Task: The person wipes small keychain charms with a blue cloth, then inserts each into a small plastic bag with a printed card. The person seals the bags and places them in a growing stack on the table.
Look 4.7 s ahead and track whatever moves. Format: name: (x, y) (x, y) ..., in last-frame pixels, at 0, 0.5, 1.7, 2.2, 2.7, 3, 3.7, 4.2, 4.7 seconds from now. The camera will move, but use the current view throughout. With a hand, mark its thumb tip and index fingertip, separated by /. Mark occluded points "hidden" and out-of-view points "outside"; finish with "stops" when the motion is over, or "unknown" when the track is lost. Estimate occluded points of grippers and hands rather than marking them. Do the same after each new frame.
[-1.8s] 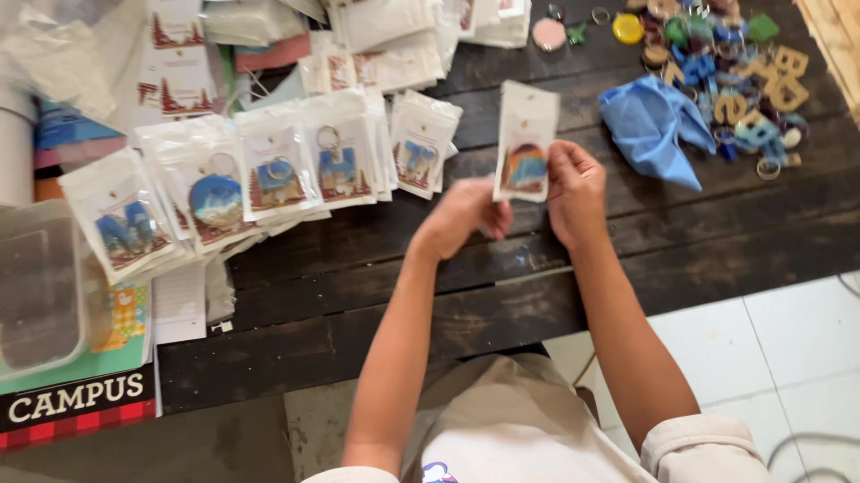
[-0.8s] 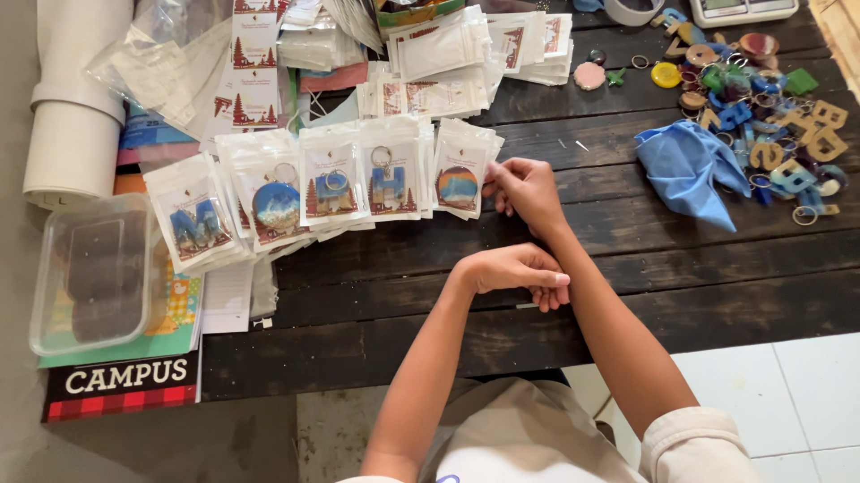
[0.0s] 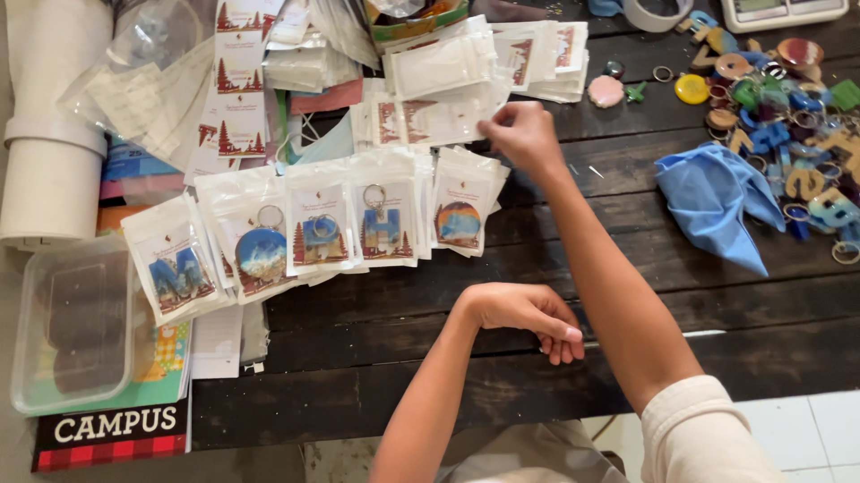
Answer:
small plastic bag with printed card: (449, 118) (575, 155) (557, 250) stops
blue cloth: (716, 203) (716, 203) (789, 255) (747, 247) (756, 238) (745, 231) (736, 232) (696, 267) (590, 285)
blue and tan letter N keychain: (743, 141) (743, 141) (743, 141) (743, 141) (743, 141) (738, 150) (735, 157) (656, 218) (579, 230)
left hand: (579, 336)/(580, 353) (578, 325)/(579, 348) (588, 325)/(582, 355) (587, 328)/(585, 354) (587, 326)/(587, 353) (590, 324)/(588, 356) (587, 323)/(586, 350) (594, 308)/(597, 323) (570, 249)/(569, 227)
right hand: (480, 127)/(488, 134) (606, 132)/(602, 122) (785, 187)/(803, 204) (742, 187)/(757, 186) (750, 171)/(766, 164) (727, 159)/(738, 143) (722, 163)/(729, 154) (655, 195)/(653, 213) (586, 205)/(575, 217)

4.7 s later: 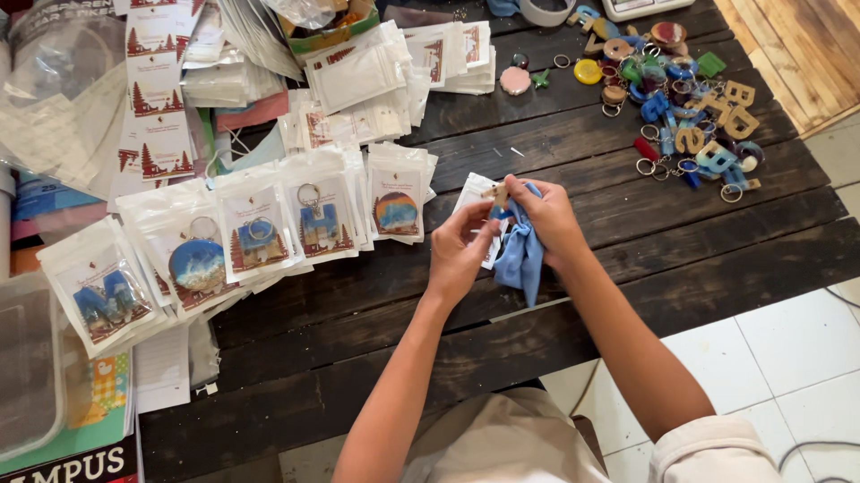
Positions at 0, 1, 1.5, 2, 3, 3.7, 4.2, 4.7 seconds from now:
blue cloth: (520, 251) (518, 286) (517, 292) (516, 291) (516, 288) (530, 253) (505, 240) (504, 244)
blue and tan letter N keychain: (499, 200) (492, 204) (491, 208) (492, 214) (485, 209) (484, 220) hidden hidden
left hand: (496, 220)/(492, 201) (481, 219)/(465, 191) (482, 221)/(465, 196) (484, 221)/(470, 203) (482, 218)/(474, 207) (487, 225)/(475, 213) (494, 238)/(483, 215) (490, 238)/(477, 223)
right hand: (505, 180)/(499, 194) (509, 211)/(500, 211) (503, 218)/(494, 218) (503, 223)/(498, 216) (516, 225)/(510, 208) (527, 245)/(536, 232) (508, 226)/(515, 219) (507, 230)/(514, 229)

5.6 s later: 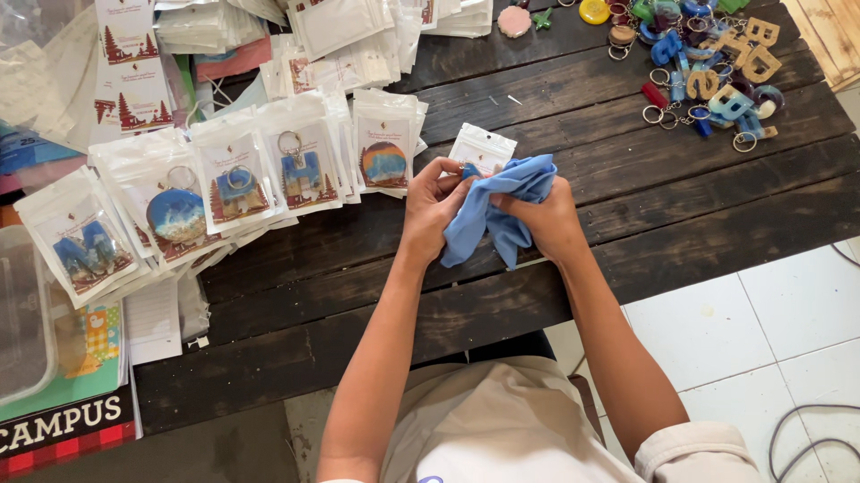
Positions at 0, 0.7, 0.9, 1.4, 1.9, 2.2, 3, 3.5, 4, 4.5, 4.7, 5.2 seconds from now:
blue and tan letter N keychain: (474, 172) (475, 172) (476, 173) (481, 172) (481, 166) (477, 160) (490, 163) (494, 166) (503, 159) (495, 165) stops
left hand: (477, 177)/(470, 171) (478, 182)/(470, 176) (478, 183)/(470, 177) (486, 177)/(476, 170) (473, 174)/(482, 152) (470, 170)/(477, 149) (489, 177)/(498, 152) (486, 178)/(495, 155) (487, 183)/(495, 151) (479, 171)/(495, 150) (480, 169)/(492, 152) (478, 171)/(495, 158)
right hand: (487, 193)/(498, 186) (500, 186)/(509, 187) (499, 188)/(510, 189) (486, 205)/(501, 191) (492, 190)/(507, 176) (491, 173)/(512, 164) (475, 169)/(504, 189) (474, 175)/(500, 191) (489, 161)/(508, 190) (475, 176)/(498, 188) (465, 182)/(494, 194) (473, 167)/(500, 192)

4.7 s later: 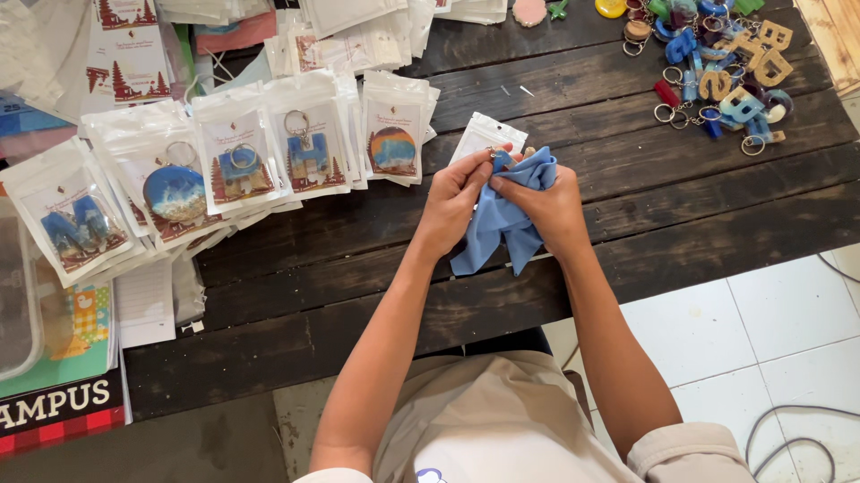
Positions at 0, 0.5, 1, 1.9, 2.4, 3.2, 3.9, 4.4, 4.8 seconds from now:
blue cloth: (503, 211) (500, 210) (496, 214) (501, 215) (497, 213) (507, 221) (505, 224) (541, 201) (656, 121)
blue and tan letter N keychain: (508, 160) (509, 156) (504, 164) (501, 158) (505, 159) (511, 165) (513, 169) (501, 162) (485, 145)
left hand: (492, 160)/(505, 143) (491, 162)/(508, 150) (487, 154)/(502, 155) (488, 159)/(498, 153) (489, 162)/(499, 157) (491, 166)/(503, 160) (497, 170)/(507, 163) (490, 163)/(499, 157) (473, 150)/(470, 151)
right hand: (477, 172)/(505, 187) (485, 157)/(512, 184) (473, 171)/(500, 191) (495, 162)/(518, 198) (496, 161)/(513, 196) (505, 171)/(517, 196) (500, 179)/(510, 197) (575, 143)/(570, 164) (692, 137)/(745, 118)

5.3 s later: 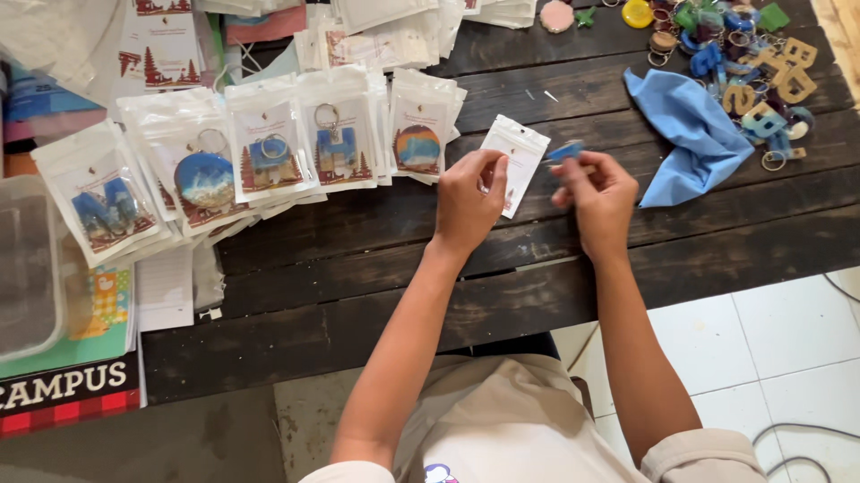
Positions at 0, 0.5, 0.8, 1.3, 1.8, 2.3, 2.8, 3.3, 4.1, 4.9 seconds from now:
small plastic bag with printed card: (511, 165) (514, 164) (517, 149) (504, 150) (523, 178) (524, 182) (524, 182) (519, 182) (513, 180) (510, 179)
blue and tan letter N keychain: (566, 154) (549, 162) (560, 157) (574, 157) (572, 157) (571, 156) (572, 157) (571, 155) (570, 156) (558, 166)
left hand: (504, 160)/(507, 159) (484, 165)/(484, 131) (509, 165)/(497, 129) (492, 153)/(498, 120) (468, 141)/(540, 152) (471, 144)/(532, 133) (475, 140)/(524, 134) (475, 145)/(519, 128) (462, 143)/(507, 123) (463, 134)/(504, 126)
right hand: (569, 159)/(571, 159) (545, 167)/(546, 166) (558, 160)/(558, 158) (574, 161)/(573, 161) (574, 162)/(573, 162) (574, 162)/(573, 161) (573, 161)/(572, 161) (574, 161)/(573, 161) (573, 161)/(571, 161) (561, 169)/(565, 173)

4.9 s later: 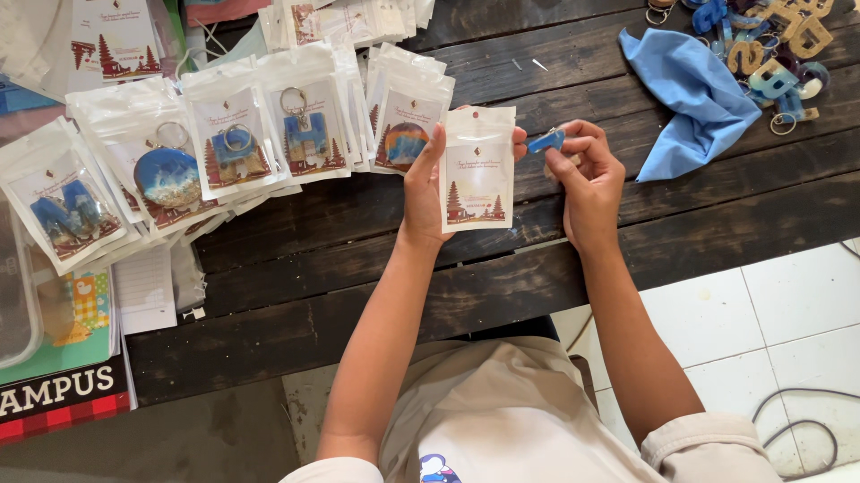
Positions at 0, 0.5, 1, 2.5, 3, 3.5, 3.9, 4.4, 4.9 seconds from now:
small plastic bag with printed card: (478, 169) (478, 168) (479, 169) (494, 185) (496, 186) (499, 187) stops
blue and tan letter N keychain: (548, 144) (544, 153) (549, 150) (530, 109) (535, 116) (525, 123) (526, 125) (517, 152) (524, 142)
left hand: (440, 116)/(486, 104) (438, 118)/(490, 107) (440, 117)/(485, 103) (481, 153)/(502, 134) (487, 155)/(508, 138) (489, 158)/(511, 138) (483, 158)/(511, 135) (485, 148)/(518, 125) (485, 157)/(513, 138)
right hand: (551, 147)/(555, 151) (546, 158)/(555, 157) (551, 154)/(551, 141) (530, 111)/(536, 94) (535, 118)/(538, 104) (521, 126)/(526, 109) (521, 128)/(528, 113) (519, 156)/(517, 148) (527, 133)/(523, 126)

